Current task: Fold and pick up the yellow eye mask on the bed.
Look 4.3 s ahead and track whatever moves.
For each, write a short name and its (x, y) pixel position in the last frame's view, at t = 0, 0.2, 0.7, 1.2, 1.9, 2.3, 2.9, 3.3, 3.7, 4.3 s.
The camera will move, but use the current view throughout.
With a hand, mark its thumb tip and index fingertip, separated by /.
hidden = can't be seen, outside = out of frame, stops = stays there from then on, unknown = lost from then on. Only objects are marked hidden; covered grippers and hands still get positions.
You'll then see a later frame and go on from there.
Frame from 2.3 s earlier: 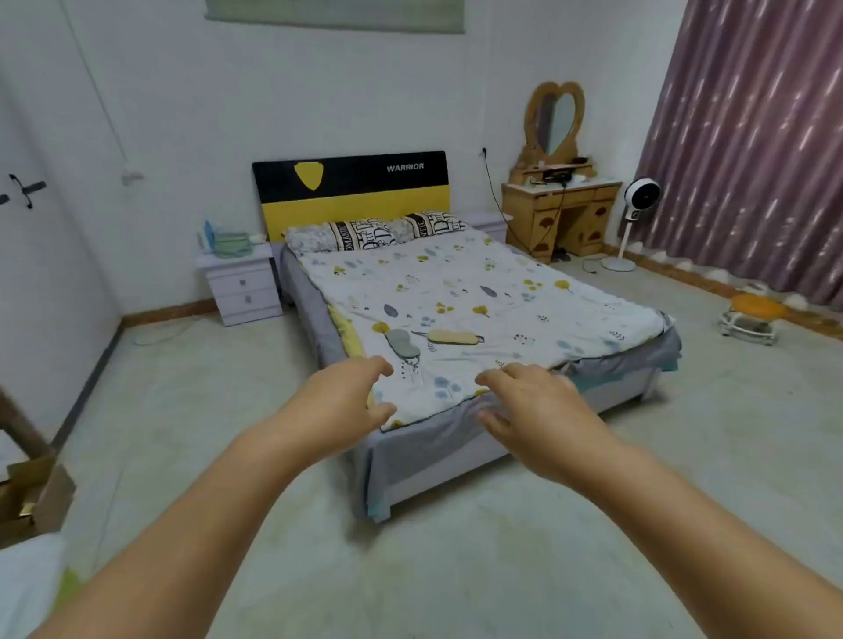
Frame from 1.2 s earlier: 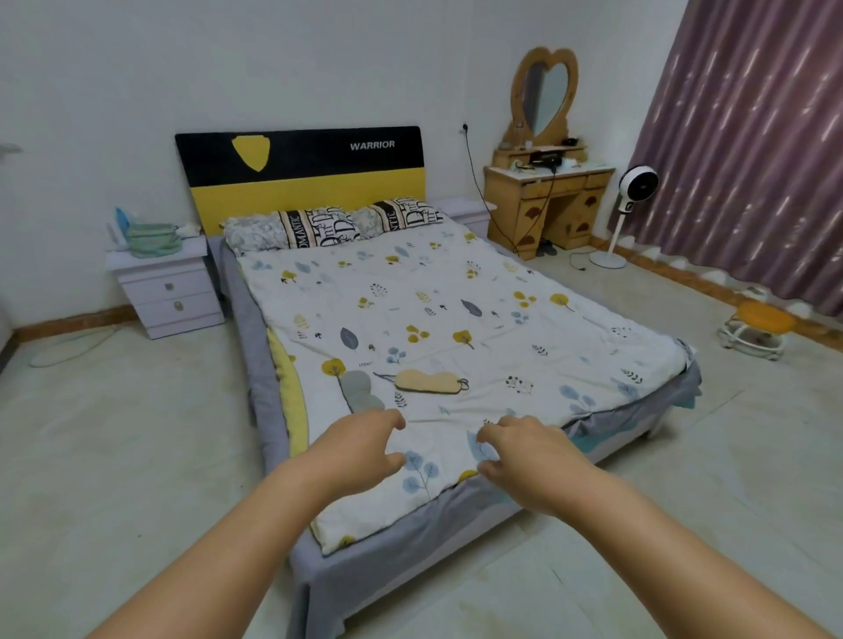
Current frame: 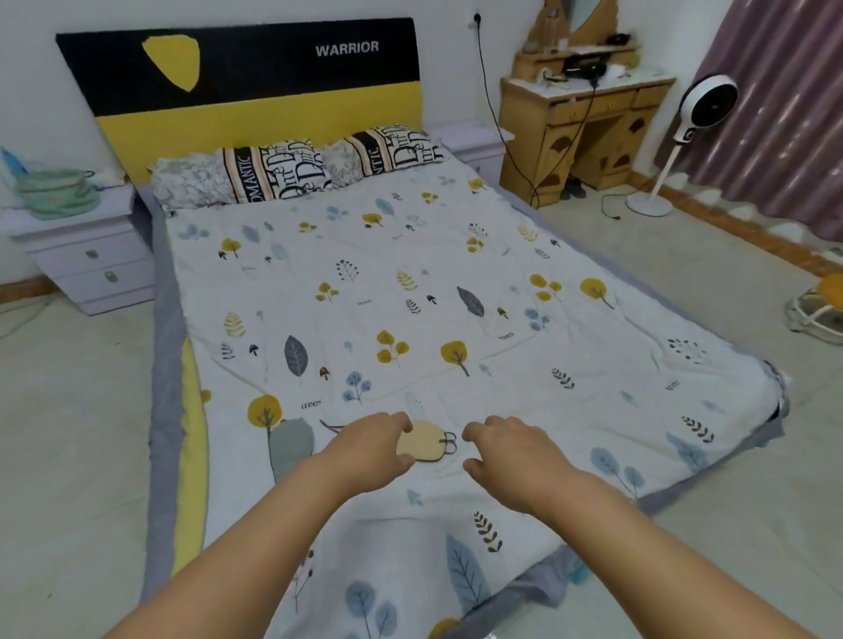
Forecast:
yellow eye mask with green back: (414, 443) (414, 443) (414, 443) (409, 443) (405, 432) (413, 434) (420, 438) (423, 443) (436, 425) (463, 405)
left hand: (413, 451)/(410, 420) (404, 421)/(403, 398) (393, 420)/(395, 406) (392, 433)/(400, 408) (401, 406)/(402, 405) (403, 421)/(405, 409) (415, 435)/(407, 412) (412, 430)/(403, 428) (423, 413)/(419, 422) (449, 395)/(445, 400)
right hand: (464, 448)/(465, 431) (452, 418)/(455, 407) (438, 411)/(434, 404) (423, 424)/(417, 401) (409, 409)/(414, 412) (428, 413)/(424, 410) (424, 435)/(432, 413) (428, 433)/(433, 416) (441, 409)/(450, 411) (472, 390)/(483, 397)

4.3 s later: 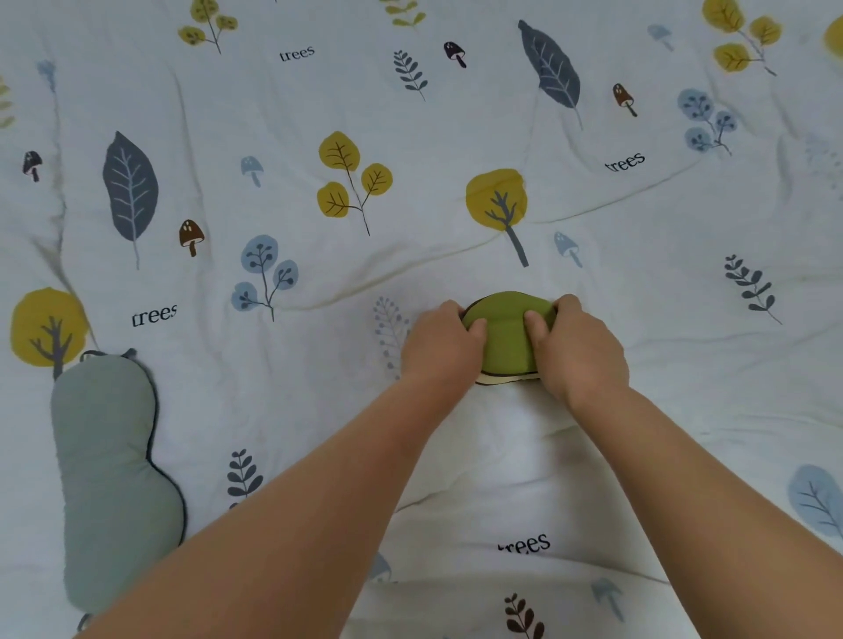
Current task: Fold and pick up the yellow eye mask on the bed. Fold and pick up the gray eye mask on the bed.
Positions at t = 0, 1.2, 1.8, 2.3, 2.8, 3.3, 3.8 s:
gray eye mask with pink back: (112, 477) (81, 454) (120, 470) (241, 433) (241, 439) (198, 461) (296, 451)
left hand: (477, 315)/(467, 319) (99, 499)/(93, 479) (53, 523)/(105, 458) (138, 432)/(125, 407) (174, 444)/(167, 445) (175, 443)/(167, 440) (160, 443)/(180, 427)
right hand: (534, 307)/(555, 319) (206, 461)/(212, 449) (161, 427)/(85, 367) (287, 380)/(299, 369) (295, 399)/(296, 396) (232, 428)/(214, 409) (342, 408)/(352, 403)

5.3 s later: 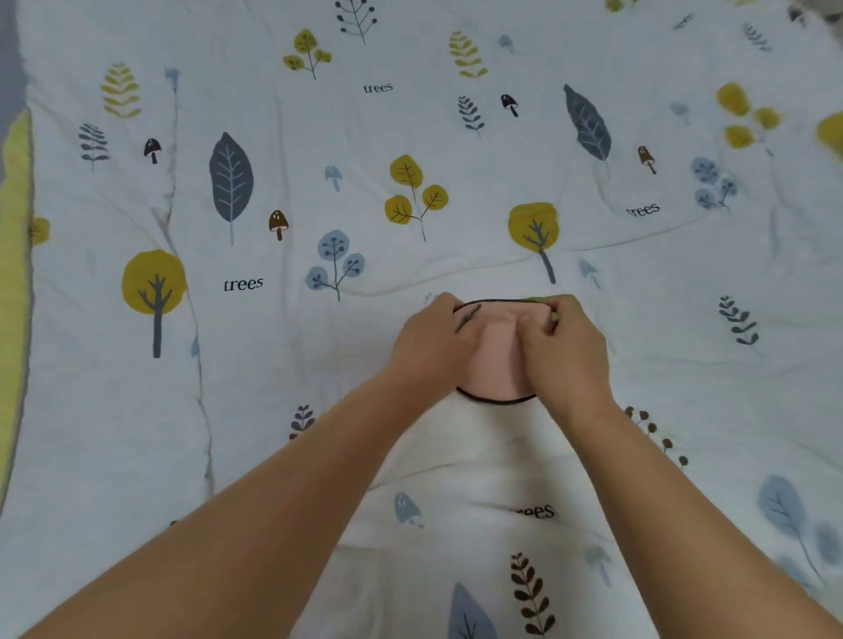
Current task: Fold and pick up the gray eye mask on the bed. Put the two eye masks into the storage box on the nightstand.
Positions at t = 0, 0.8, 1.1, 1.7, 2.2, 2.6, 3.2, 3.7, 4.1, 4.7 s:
gray eye mask with pink back: (498, 350) (540, 341) (543, 351) (506, 376) hidden hidden hidden hidden hidden hidden
left hand: (476, 308)/(467, 318) (519, 307)/(502, 316) (521, 315)/(503, 324) (436, 282)/(422, 302) unknown
right hand: (531, 313)/(528, 303) (557, 311)/(561, 316) (555, 315)/(563, 329) (541, 276)/(555, 291) unknown

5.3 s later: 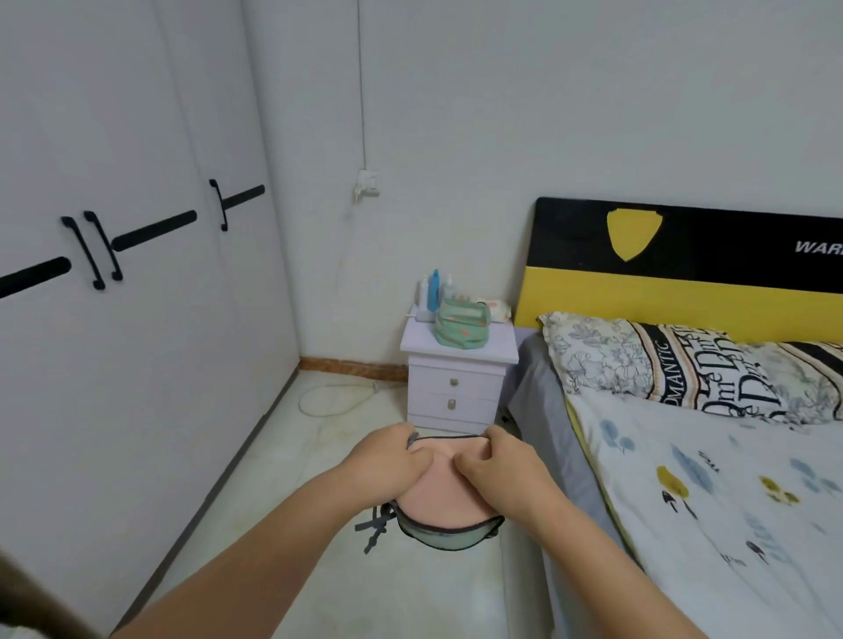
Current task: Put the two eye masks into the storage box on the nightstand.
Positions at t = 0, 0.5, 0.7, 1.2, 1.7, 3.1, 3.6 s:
gray eye mask with pink back: (447, 491) (443, 349) (451, 331) (483, 289) (478, 278) (461, 326) (462, 331)
left hand: (423, 445)/(418, 452) (434, 323)/(427, 328) (441, 308)/(438, 315) (474, 274)/(469, 274) (471, 266)/(468, 273) (459, 317)/(456, 321) (459, 326)/(456, 328)
right hand: (461, 449)/(475, 455) (454, 325)/(465, 331) (459, 309)/(469, 314) (488, 275)/(495, 278) (481, 265)/(488, 267) (464, 319)/(467, 322) (467, 327)/(467, 326)

